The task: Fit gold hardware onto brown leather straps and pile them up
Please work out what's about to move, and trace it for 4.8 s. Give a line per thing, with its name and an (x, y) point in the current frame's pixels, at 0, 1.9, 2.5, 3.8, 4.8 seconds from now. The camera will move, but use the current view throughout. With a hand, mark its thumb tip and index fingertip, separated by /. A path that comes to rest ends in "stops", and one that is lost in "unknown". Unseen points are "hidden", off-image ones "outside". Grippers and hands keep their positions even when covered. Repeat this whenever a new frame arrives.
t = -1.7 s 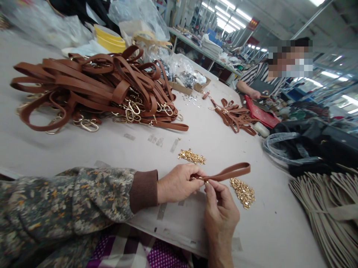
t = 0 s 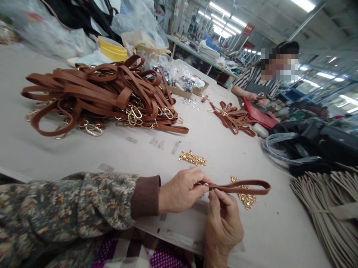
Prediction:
brown leather strap with gold clasp: (172, 129) (180, 131) (223, 161) (223, 184) (221, 179)
left hand: (206, 187)/(214, 190) (171, 134)/(170, 134) (218, 177)/(216, 176) (209, 189)/(217, 195) (214, 182)/(216, 180)
right hand: (213, 196)/(214, 192) (242, 246)/(243, 232) (209, 181)/(205, 183) (210, 191)/(208, 190) (251, 212)/(249, 206)

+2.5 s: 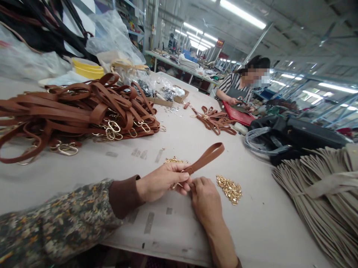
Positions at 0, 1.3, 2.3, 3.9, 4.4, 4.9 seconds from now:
brown leather strap with gold clasp: (200, 162) (204, 184) (203, 180) (209, 192) hidden hidden
left hand: (195, 178)/(196, 178) (191, 192)/(200, 196) (194, 184)/(200, 182) (189, 195)/(196, 196) (196, 209)/(196, 203) (205, 228)/(210, 207)
right hand: (195, 184)/(192, 187) (194, 194)/(193, 193) (238, 208)/(236, 203) (197, 201)/(197, 198) unknown

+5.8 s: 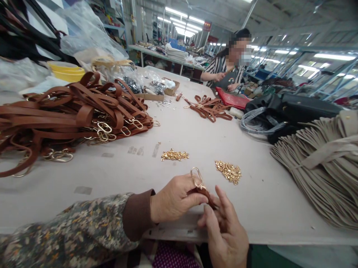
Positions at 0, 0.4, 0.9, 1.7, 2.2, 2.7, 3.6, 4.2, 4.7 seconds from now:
brown leather strap with gold clasp: (208, 198) (208, 209) (209, 198) (199, 179) (196, 199) (182, 200) (186, 193) (184, 195) (180, 202)
left hand: (208, 198)/(213, 200) (209, 216)/(216, 213) (211, 199)/(217, 202) (200, 181)/(207, 183) (204, 177)/(206, 178) (203, 178)/(205, 179) (199, 185)/(204, 184) (199, 180)/(204, 179) (200, 183)/(201, 180)
right hand: (208, 209)/(216, 188) (205, 215)/(206, 199) (210, 206)/(212, 188) (206, 190)/(205, 185) (202, 186)/(204, 183) (202, 185)/(202, 178) (201, 189)/(200, 186) (206, 185)/(207, 184) (201, 189)/(197, 188)

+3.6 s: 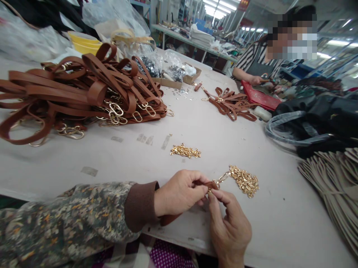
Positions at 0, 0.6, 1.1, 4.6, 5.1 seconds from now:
brown leather strap with gold clasp: (193, 197) (190, 198) (186, 205) hidden hidden
right hand: (212, 197)/(211, 193) (217, 192)/(217, 190) (211, 197)/(207, 193) outside unknown

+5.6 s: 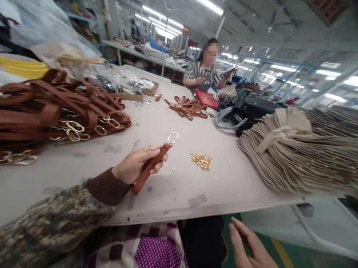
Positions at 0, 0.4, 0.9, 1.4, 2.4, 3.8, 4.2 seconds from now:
brown leather strap with gold clasp: (151, 165) (137, 151) (139, 152) (152, 157) (163, 168) (163, 164) (166, 165)
left hand: (163, 152)/(171, 149) (144, 137)/(153, 132) (152, 143)/(155, 140) (160, 155)/(164, 151) (163, 171)/(171, 172) (166, 164)/(170, 165) (165, 168)/(171, 167)
right hand: (232, 231)/(232, 221) (176, 166)/(173, 164) (163, 153)/(162, 155) (170, 153)/(172, 156) (169, 167)/(174, 169) (171, 168)/(169, 164) (173, 168)/(176, 167)

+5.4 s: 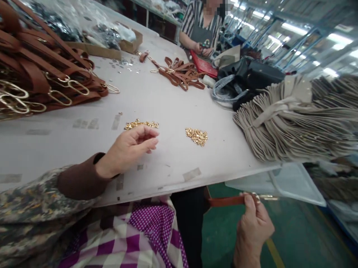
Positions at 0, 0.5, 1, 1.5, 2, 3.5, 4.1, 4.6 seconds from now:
brown leather strap with gold clasp: hidden hidden hidden (49, 58) outside (138, 170) (133, 167) (133, 169)
brown leather strap with gold clasp: hidden hidden hidden (66, 128) (80, 140) stops
left hand: (157, 139)/(156, 136) (68, 92)/(77, 90) (78, 81)/(82, 79) outside unknown

